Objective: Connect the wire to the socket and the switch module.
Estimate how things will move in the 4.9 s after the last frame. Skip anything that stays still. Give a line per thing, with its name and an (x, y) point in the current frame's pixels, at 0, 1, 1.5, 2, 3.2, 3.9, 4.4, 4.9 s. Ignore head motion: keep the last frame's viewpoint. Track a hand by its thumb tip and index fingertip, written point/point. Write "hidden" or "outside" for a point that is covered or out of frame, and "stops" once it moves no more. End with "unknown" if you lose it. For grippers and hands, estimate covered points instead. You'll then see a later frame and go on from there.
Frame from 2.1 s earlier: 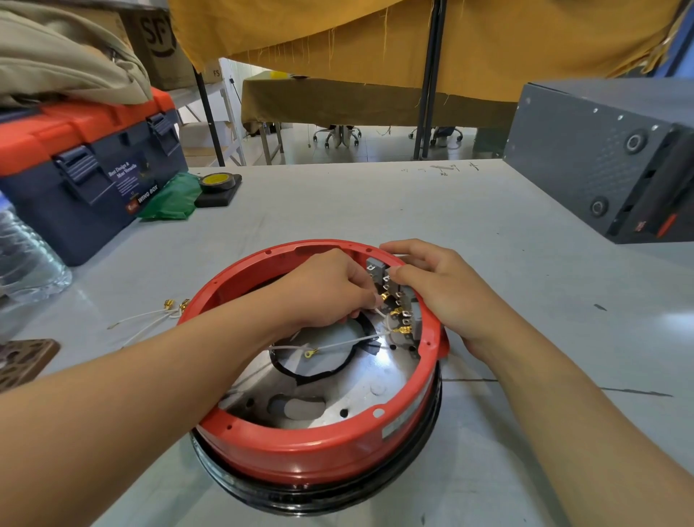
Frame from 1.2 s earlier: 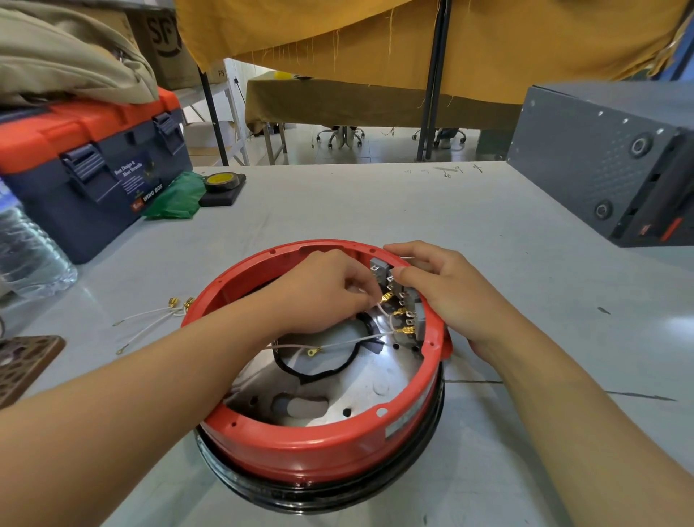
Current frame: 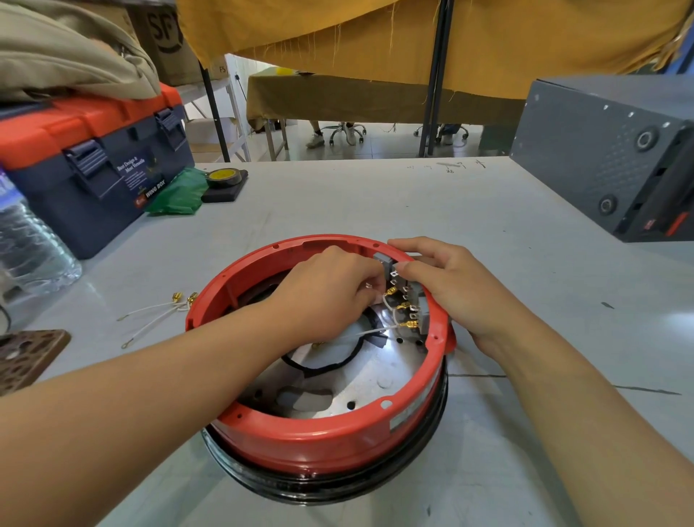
round red appliance housing with black base: (323, 356) (324, 357) (328, 363) (334, 367) stops
left hand: (380, 287)/(384, 291) (379, 289)/(382, 290) (367, 283)/(370, 284) (399, 288)/(389, 293) (396, 295)/(389, 297) (396, 290)/(388, 297) (374, 288)/(392, 295) (381, 284)/(387, 290)
right hand: (399, 266)/(381, 246) (397, 267)/(380, 244) (404, 267)/(381, 234) (396, 265)/(386, 256) stops

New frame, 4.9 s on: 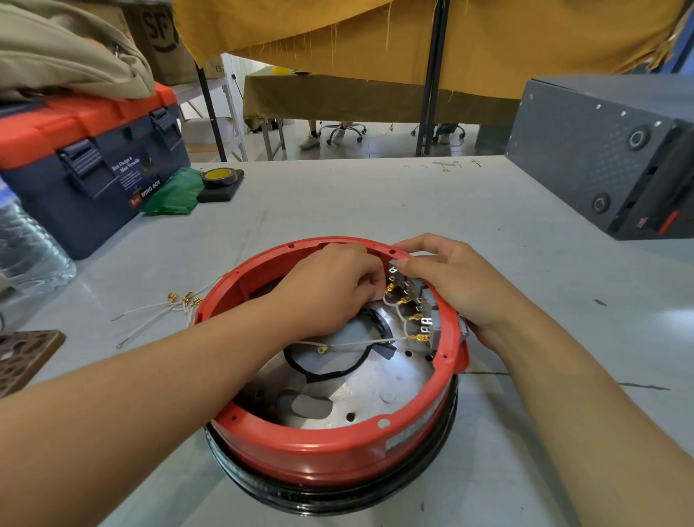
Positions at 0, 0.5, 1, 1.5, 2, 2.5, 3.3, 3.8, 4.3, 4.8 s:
round red appliance housing with black base: (331, 364) (331, 364) (330, 364) (330, 363) (329, 364) (336, 355) (348, 345) stops
white wire with chained brass terminals: (391, 302) (392, 302) (395, 304) (398, 307) (393, 303) (371, 279) stops
white branched wire with brass terminals and ring lug: (173, 305) (173, 305) (173, 305) (173, 305) (173, 305) (173, 305) (164, 308) (134, 307) (137, 286) (141, 284)
left hand: (376, 283)/(382, 289) (377, 280)/(382, 285) (387, 297)/(385, 294) (392, 296)/(396, 298) (381, 289)/(385, 288) (227, 252)/(238, 252) (198, 309)/(195, 312) (179, 286)/(173, 291) (193, 283)/(177, 249) (181, 241)/(190, 230)
right hand: (393, 262)/(384, 255) (394, 262)/(385, 255) (394, 262)/(385, 255) (394, 262)/(385, 256) (391, 268)/(382, 257) (397, 275)/(383, 251) stops

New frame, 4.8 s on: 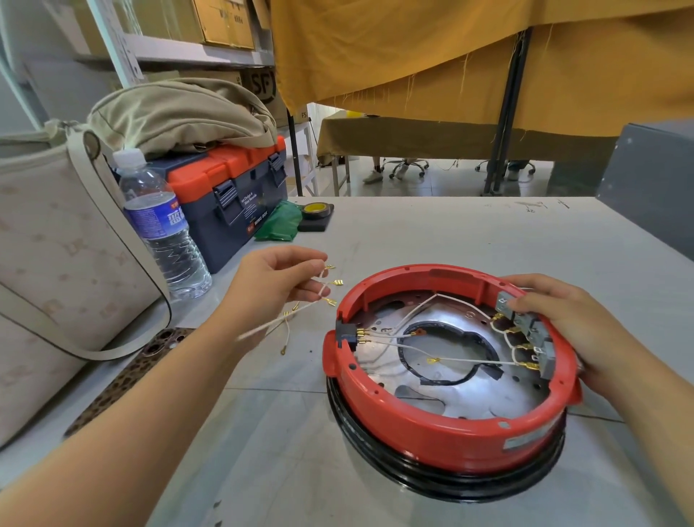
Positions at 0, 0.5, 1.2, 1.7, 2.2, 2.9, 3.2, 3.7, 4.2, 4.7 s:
round red appliance housing with black base: (450, 372) (431, 358) (427, 361) stops
white branched wire with brass terminals and ring lug: (319, 299) (416, 324) (480, 329) (481, 343) (484, 345) (488, 345) (488, 341) (487, 339) (492, 341) (493, 341)
left hand: (319, 266)/(327, 258) (414, 283)/(417, 274) (479, 307)/(483, 309) (479, 319)/(484, 321) (481, 316)/(487, 324) (485, 315)/(490, 324) (490, 315)/(492, 323) (493, 313)/(487, 320) (497, 311)/(489, 319) (498, 310)/(494, 317)
right hand: (503, 306)/(491, 288) (499, 303)/(488, 282) (503, 290)/(493, 297) (500, 285)/(486, 284) (502, 285)/(486, 283) (502, 287)/(486, 284) (502, 286)/(486, 285) (504, 290)/(484, 289) (509, 296)/(482, 290) (503, 297)/(481, 291)

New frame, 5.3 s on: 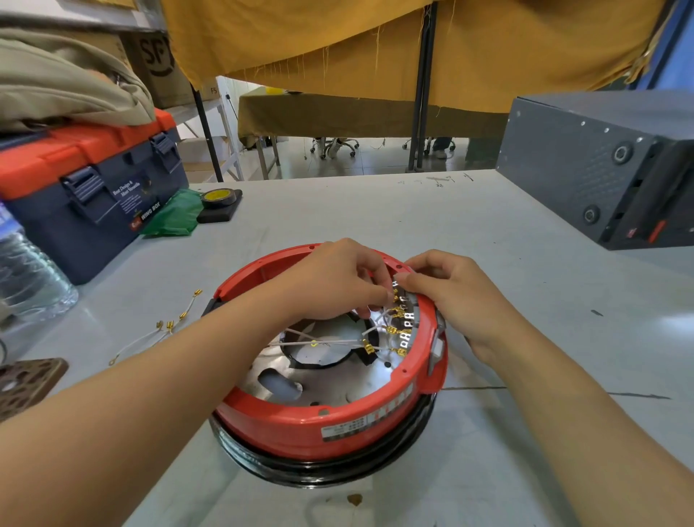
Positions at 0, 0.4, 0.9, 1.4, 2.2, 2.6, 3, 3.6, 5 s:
left hand: (393, 294)/(390, 299) (402, 306)/(398, 305) (397, 304)/(393, 305) (393, 300)/(389, 305) (396, 300)/(390, 307) (392, 297)/(393, 306) (387, 296)/(398, 300) stops
right hand: (396, 276)/(394, 276) (398, 266)/(388, 266) (398, 273)/(387, 267) (398, 272)/(387, 267) (398, 271)/(388, 267) (397, 272)/(387, 268) (396, 271)/(386, 268) (395, 267)/(385, 264) (399, 271)/(378, 260)

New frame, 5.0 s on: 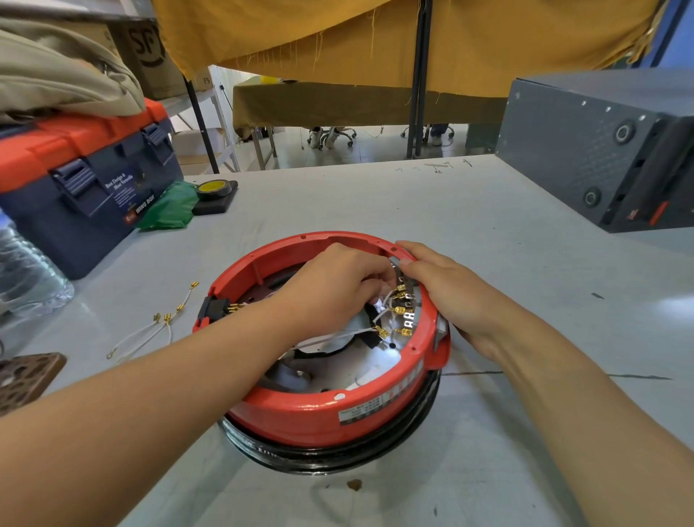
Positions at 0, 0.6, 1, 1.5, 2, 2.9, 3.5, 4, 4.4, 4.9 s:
left hand: (383, 279)/(393, 287) (383, 283)/(398, 287) (396, 287)/(400, 289) (406, 295)/(402, 298) (395, 291)/(398, 298) (394, 286)/(394, 296) (395, 286)/(395, 298) (395, 285)/(399, 295) (384, 287)/(404, 288) (389, 285)/(401, 287)
right hand: (396, 258)/(375, 247) (403, 275)/(400, 261) (407, 259)/(403, 236) (403, 252)/(395, 235) (403, 252)/(395, 236) (404, 253)/(396, 237) (405, 254)/(395, 236) (404, 255)/(387, 240) stops

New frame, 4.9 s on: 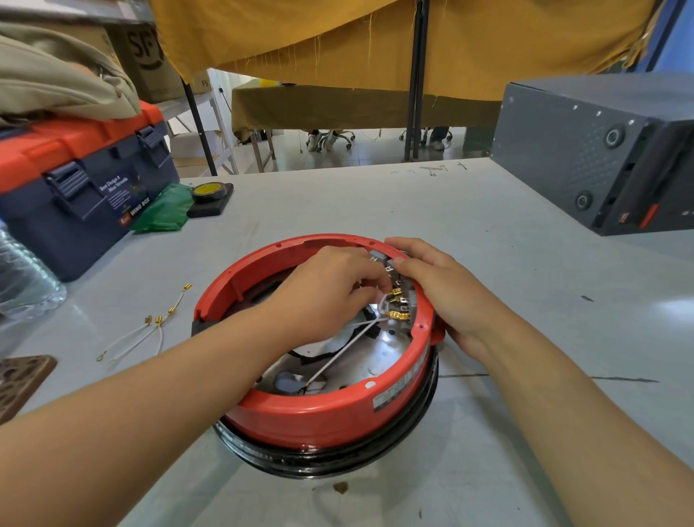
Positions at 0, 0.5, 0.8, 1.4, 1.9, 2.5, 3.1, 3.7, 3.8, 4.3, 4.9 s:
left hand: (379, 288)/(391, 290) (377, 288)/(389, 291) (381, 288)/(393, 292) (380, 289)/(396, 291) (401, 302)/(400, 304) (394, 302)/(396, 309) (395, 301)/(389, 305) (397, 298)/(391, 307) (396, 299)/(391, 306) (387, 299)/(397, 303) (388, 297)/(396, 303)
right hand: (392, 260)/(373, 241) (390, 264)/(371, 243) (392, 263)/(373, 240) (397, 270)/(394, 259) (397, 267)/(377, 248) stops

